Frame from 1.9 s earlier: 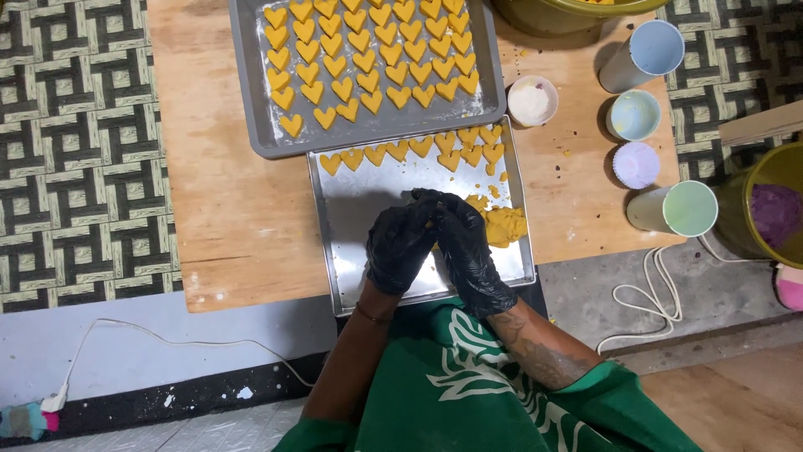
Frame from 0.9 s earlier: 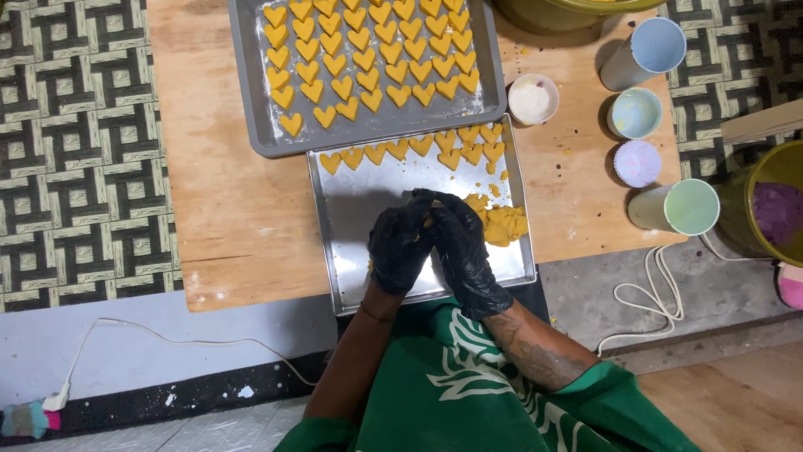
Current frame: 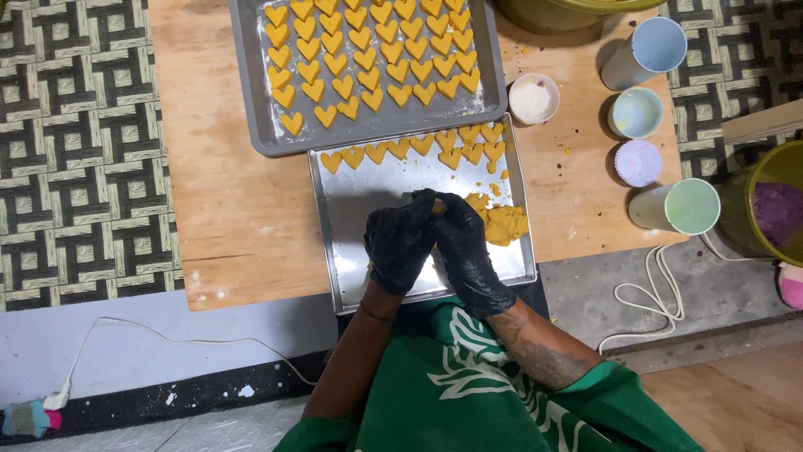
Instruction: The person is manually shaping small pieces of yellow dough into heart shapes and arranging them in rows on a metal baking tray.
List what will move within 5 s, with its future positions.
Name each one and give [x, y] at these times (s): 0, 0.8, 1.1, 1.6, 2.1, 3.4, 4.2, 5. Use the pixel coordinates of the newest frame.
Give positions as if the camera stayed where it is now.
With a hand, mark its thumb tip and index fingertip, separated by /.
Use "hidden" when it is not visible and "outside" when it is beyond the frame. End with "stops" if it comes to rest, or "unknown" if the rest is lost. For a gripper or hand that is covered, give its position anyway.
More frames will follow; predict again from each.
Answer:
yellow dough heart: [438, 207] [442, 207] [440, 208] [440, 206] [430, 210] [426, 178] [425, 163] [423, 162]
left hand: [438, 216]/[431, 201] [443, 223]/[435, 212] [442, 224]/[431, 214] [440, 220]/[432, 206] [442, 217]/[428, 195] [407, 206]/[382, 184] [408, 212]/[383, 186] [410, 213]/[398, 200]
right hand: [430, 210]/[434, 189] [437, 201]/[431, 187] [438, 199]/[433, 186] [431, 208]/[436, 187] [447, 206]/[445, 198] [421, 192]/[429, 172] [408, 212]/[417, 172] [436, 203]/[431, 196]

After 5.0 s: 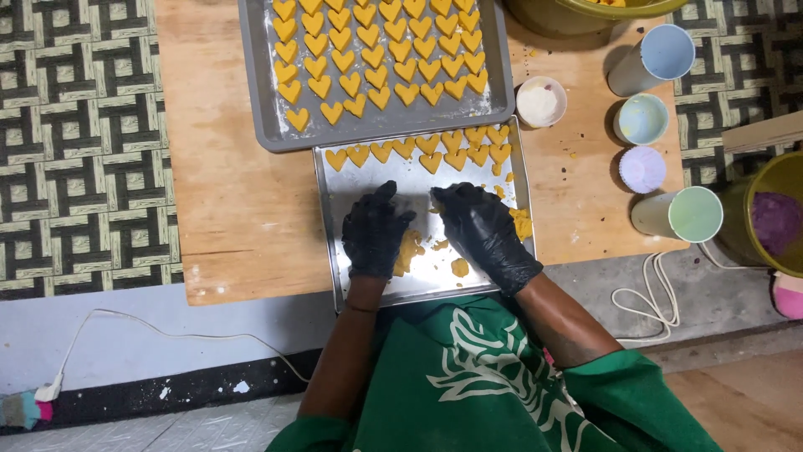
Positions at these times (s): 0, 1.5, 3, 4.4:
right hand: [440, 204]/[435, 197] [419, 197]/[411, 187] [403, 193]/[406, 191] [410, 192]/[410, 185]

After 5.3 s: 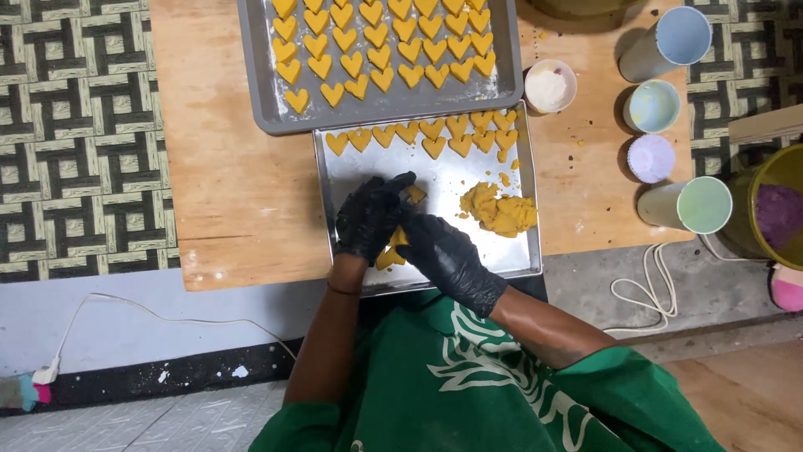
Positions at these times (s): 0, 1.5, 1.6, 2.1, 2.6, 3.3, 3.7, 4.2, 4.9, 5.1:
left hand: [408, 198]/[414, 176] [419, 197]/[407, 191] [416, 194]/[404, 190] [419, 196]/[404, 186] [418, 201]/[409, 183] [415, 202]/[409, 185] [419, 194]/[407, 185] [415, 197]/[406, 187] stops
right hand: [400, 249]/[405, 231] [416, 184]/[421, 177] [416, 182]/[419, 176] [414, 195]/[421, 171] [429, 181]/[425, 168] [433, 189]/[427, 173] [417, 198]/[420, 175] [417, 181]/[428, 179] [410, 197]/[428, 177] [411, 209]/[430, 174]

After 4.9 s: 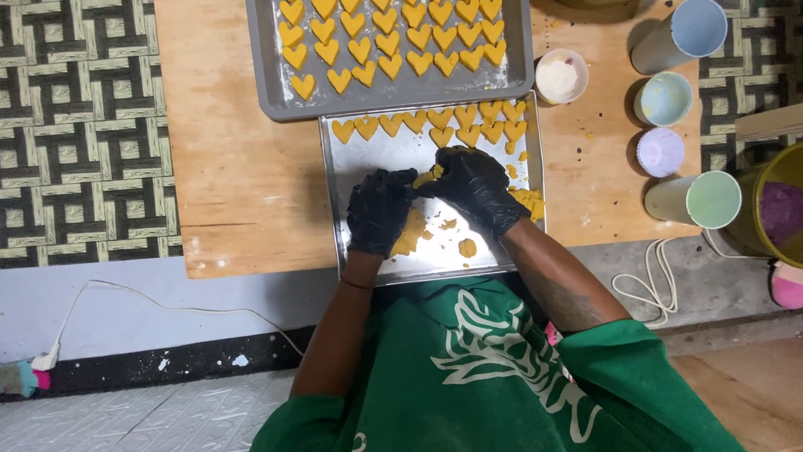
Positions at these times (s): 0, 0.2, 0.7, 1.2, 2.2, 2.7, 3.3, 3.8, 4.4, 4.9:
left hand: [422, 182]/[413, 180] [425, 187]/[409, 183] [439, 186]/[416, 178] [439, 177]/[418, 172] [423, 190]/[439, 161] [423, 192]/[420, 161] [427, 185]/[414, 180] [412, 164]/[410, 160] [406, 172]/[406, 161] [402, 173]/[403, 160]
right hand: [418, 188]/[437, 168] [419, 201]/[439, 166] [423, 199]/[437, 168] [420, 202]/[439, 172] [451, 191]/[447, 189] [436, 177]/[436, 163] [433, 169]/[429, 164] [428, 217]/[430, 164] [407, 224]/[412, 168] [407, 233]/[406, 170]

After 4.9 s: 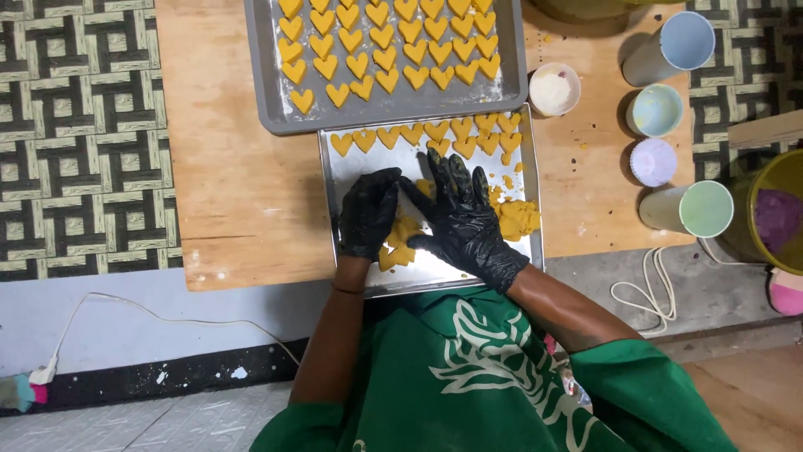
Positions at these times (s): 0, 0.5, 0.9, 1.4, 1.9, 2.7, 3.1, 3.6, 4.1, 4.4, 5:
right hand: [403, 242]/[401, 181] [408, 237]/[403, 174] [410, 228]/[411, 167] [411, 235]/[411, 172] [394, 248]/[399, 179] [401, 239]/[402, 176] [403, 231]/[405, 170] [406, 231]/[412, 168] [404, 237]/[409, 171] [397, 245]/[398, 179] [399, 232]/[400, 170]

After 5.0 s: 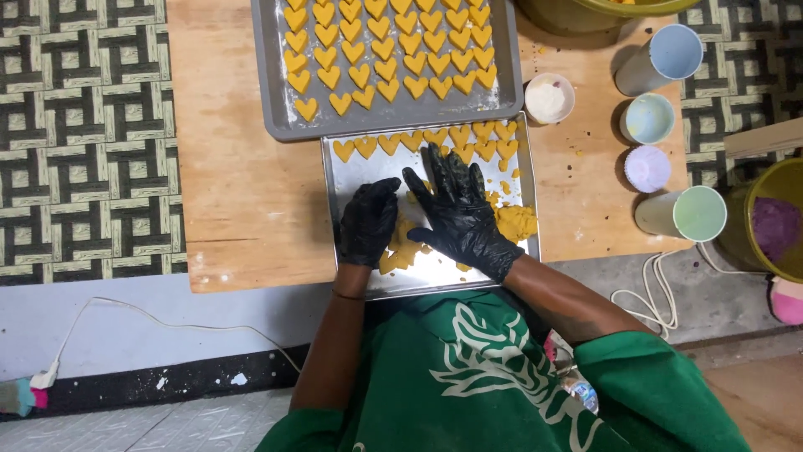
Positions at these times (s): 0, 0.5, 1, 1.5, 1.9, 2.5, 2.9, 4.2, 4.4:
yellow dough heart: [412, 197] [412, 197] [414, 195] [416, 194] [418, 192] [416, 192] [416, 193] [442, 194] [442, 196]
left hand: [393, 196]/[399, 179] [392, 197]/[397, 179] [393, 199]/[397, 181] [396, 198]/[397, 182] [395, 198]/[399, 181] [392, 197]/[396, 178] [426, 213]/[417, 168] [458, 206]/[449, 178] [453, 208]/[443, 183]
right hand: [399, 234]/[400, 174] [412, 229]/[412, 170] [407, 235]/[405, 180] [401, 248]/[398, 192] [411, 213]/[427, 175] [425, 217]/[436, 197] [446, 235]/[443, 215] [447, 200]/[450, 184] [443, 201]/[447, 186]

